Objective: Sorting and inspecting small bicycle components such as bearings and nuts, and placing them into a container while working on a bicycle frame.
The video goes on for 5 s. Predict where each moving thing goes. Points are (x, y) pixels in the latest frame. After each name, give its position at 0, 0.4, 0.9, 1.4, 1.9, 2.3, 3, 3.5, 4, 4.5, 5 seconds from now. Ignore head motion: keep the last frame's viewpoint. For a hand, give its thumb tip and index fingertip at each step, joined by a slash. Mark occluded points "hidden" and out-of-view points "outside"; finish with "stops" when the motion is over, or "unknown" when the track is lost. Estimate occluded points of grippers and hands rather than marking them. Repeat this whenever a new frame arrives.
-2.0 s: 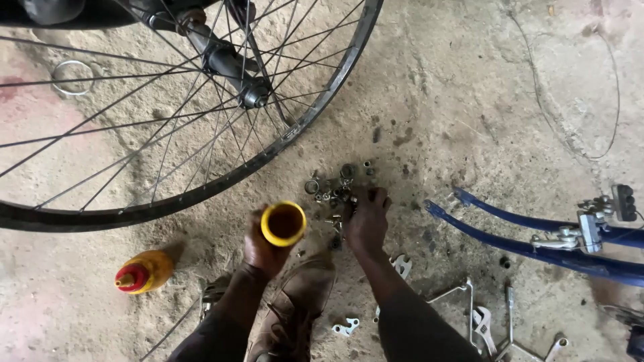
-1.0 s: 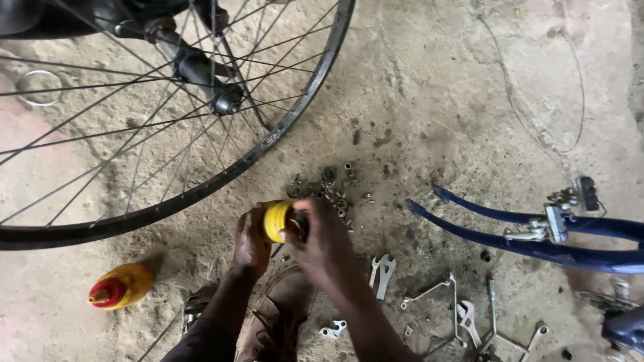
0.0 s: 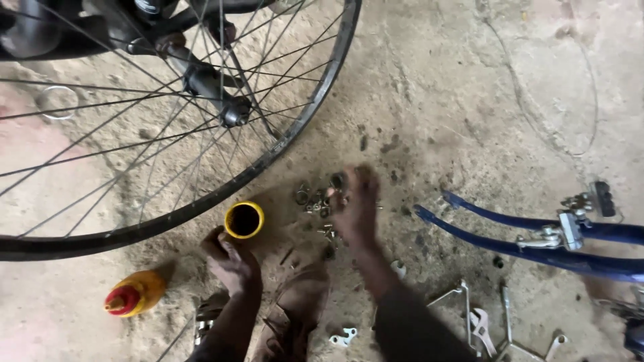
yellow plastic container: (243, 220) (243, 220) (258, 216) (288, 220) (277, 219) (262, 219) (264, 224) (268, 220) (268, 221) (293, 229) (290, 226)
bunch of small nuts and bolts: (319, 203) (357, 213) (352, 213) (331, 206) (340, 218) (340, 218) (340, 218) (319, 226) (324, 227) (331, 214) (314, 221)
left hand: (223, 236)/(220, 232) (280, 242)/(230, 217) (275, 226)/(243, 203) (295, 233)/(275, 207) (288, 232)/(269, 210) (276, 230)/(249, 208) (278, 235)/(255, 211) (282, 232)/(259, 206) (284, 234)/(260, 208) (302, 242)/(288, 214) (297, 242)/(280, 213)
right hand: (330, 190)/(345, 167) (286, 230)/(304, 197) (315, 238)/(313, 221) (334, 186)/(333, 184) (291, 194)/(283, 208) (331, 214)/(355, 191) (334, 222)/(370, 184) (302, 241)/(308, 218) (320, 222)/(327, 224) (340, 189)/(332, 205) (307, 213)/(310, 217)

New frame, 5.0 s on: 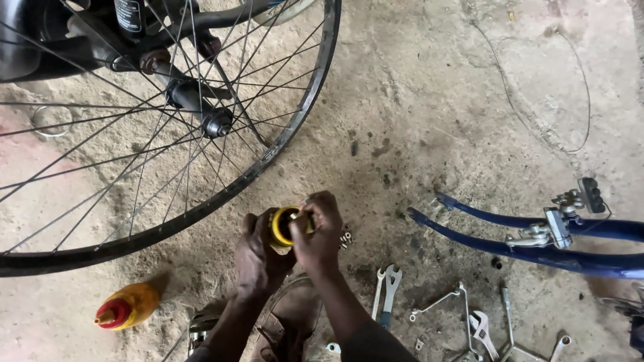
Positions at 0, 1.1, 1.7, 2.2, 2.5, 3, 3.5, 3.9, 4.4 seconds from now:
yellow plastic container: (287, 227) (282, 219) (270, 215) (261, 219) (260, 218) (262, 218) (265, 220) (272, 226) (271, 222)
bunch of small nuts and bolts: (305, 220) (288, 219) (271, 215) (261, 219) (260, 218) (263, 217) (266, 219) (275, 227) (272, 221)
left hand: (293, 243)/(276, 215) (273, 237)/(267, 217) (270, 242)/(250, 208) (274, 235)/(250, 206) (271, 235)/(248, 206) (271, 239)/(250, 205) (273, 234)/(254, 207) (279, 239)/(267, 210) (265, 253)/(241, 231)
right hand: (300, 213)/(303, 217) (329, 249)/(328, 240) (312, 230)/(319, 221) (314, 219)/(310, 194) (314, 250)/(307, 241) (311, 254)/(313, 252) (336, 229)/(337, 226) (296, 222)/(286, 214) (324, 263)/(333, 236)

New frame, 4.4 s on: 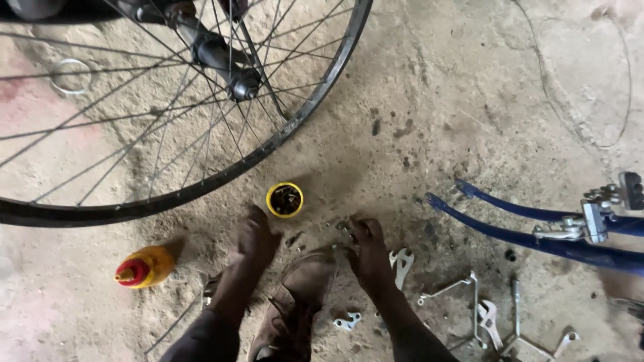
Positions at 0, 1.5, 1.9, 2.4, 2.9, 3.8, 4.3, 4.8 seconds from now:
yellow plastic container: (285, 200) (285, 200) (292, 203) (293, 208) (290, 208) (292, 206) (294, 213) (299, 214)
bunch of small nuts and bolts: (286, 199) (286, 199) (293, 203) (294, 208) (291, 208) (293, 206) (295, 213) (300, 214)
left hand: (279, 231)/(256, 208) (294, 226)/(291, 221) (299, 223)/(279, 194) (305, 217)/(284, 193) (301, 217)/(282, 190) (303, 221)/(284, 191) (303, 219)/(285, 192) (306, 227)/(292, 197)
right hand: (339, 244)/(349, 218) (336, 230)/(326, 211) (337, 231)/(334, 222) (302, 217)/(303, 207) (304, 206)/(305, 198) (325, 234)/(310, 216) (344, 230)/(341, 230) (312, 220)/(313, 204)

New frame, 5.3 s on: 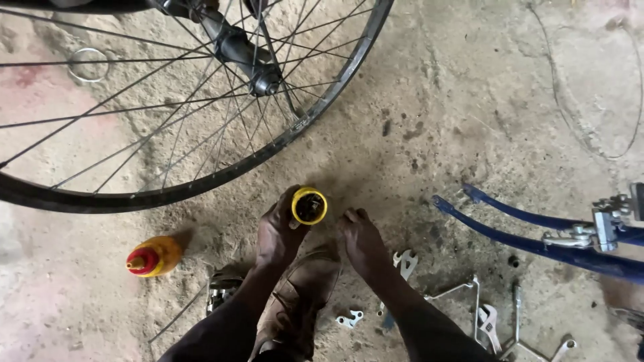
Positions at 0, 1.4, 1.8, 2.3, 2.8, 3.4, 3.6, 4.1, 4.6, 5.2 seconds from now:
yellow plastic container: (309, 207) (313, 207) (309, 206) (309, 208) (316, 202) (310, 220) (314, 212) (365, 270) (352, 260) (364, 255)
green lid: hidden hidden hidden hidden hidden outside outside (395, 326) (366, 260) (378, 258)
bunch of small nuts and bolts: (310, 207) (314, 207) (309, 206) (310, 208) (318, 202) (311, 220) (314, 212) (368, 271) hidden hidden
left hand: (316, 217)/(302, 189) (317, 219)/(303, 189) (318, 218)/(304, 190) (315, 220)/(303, 188) (317, 219)/(307, 192) (311, 235)/(311, 202) (314, 231)/(315, 199) (360, 281)/(366, 253) (360, 277)/(372, 237) (361, 278)/(369, 244)
right hand: (344, 230)/(338, 230) (351, 195)/(353, 190) (354, 212)/(353, 201) (341, 233)/(343, 231) (338, 207)/(347, 197) (454, 333)/(446, 324) outside (379, 337)/(415, 310) (364, 281)/(377, 243) (358, 268)/(386, 251)

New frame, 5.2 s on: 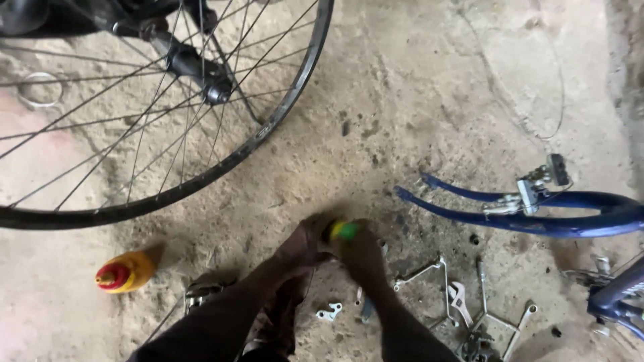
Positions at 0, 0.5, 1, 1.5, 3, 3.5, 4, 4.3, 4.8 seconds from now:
yellow plastic container: (335, 231) (366, 247) (351, 274) (339, 249) hidden hidden hidden hidden hidden
green lid: (348, 232) (388, 241) (370, 239) (353, 238) hidden hidden hidden hidden hidden
left hand: (334, 252)/(337, 219) (356, 227)/(369, 240) (356, 296)/(363, 258) (344, 257)/(348, 233) unknown
right hand: (331, 244)/(356, 225) (396, 241)/(379, 231) (372, 252)/(344, 271) (339, 246)/(357, 229) outside unknown

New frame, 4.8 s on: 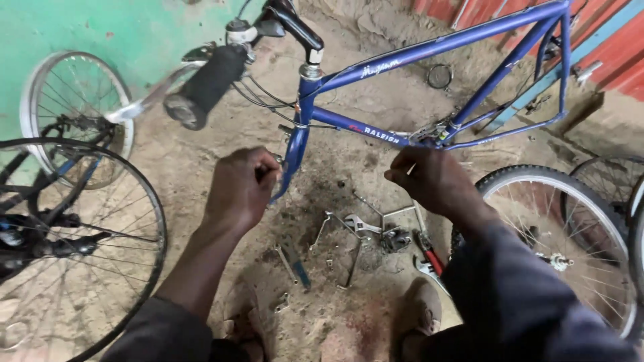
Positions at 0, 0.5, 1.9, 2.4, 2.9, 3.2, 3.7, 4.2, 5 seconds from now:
thin brake cable: hidden hidden (309, 118) (310, 135) (313, 131) (312, 132) (312, 132) (317, 122) hidden
left hand: (282, 177)/(280, 171) (266, 169)/(265, 174) (320, 142)/(324, 135) (311, 156)/(305, 150) (313, 181)/(299, 180) (311, 182)/(297, 181) (309, 186)/(294, 185) (296, 191)/(288, 188) (295, 209)/(302, 209)
right hand: (392, 177)/(398, 173) (305, 205)/(301, 205) (338, 151)/(338, 146) (363, 189)/(362, 184) (341, 260)/(342, 256) (338, 266)/(341, 265) (342, 252)/(340, 252) (330, 245)/(335, 244) (335, 240)/(335, 242)

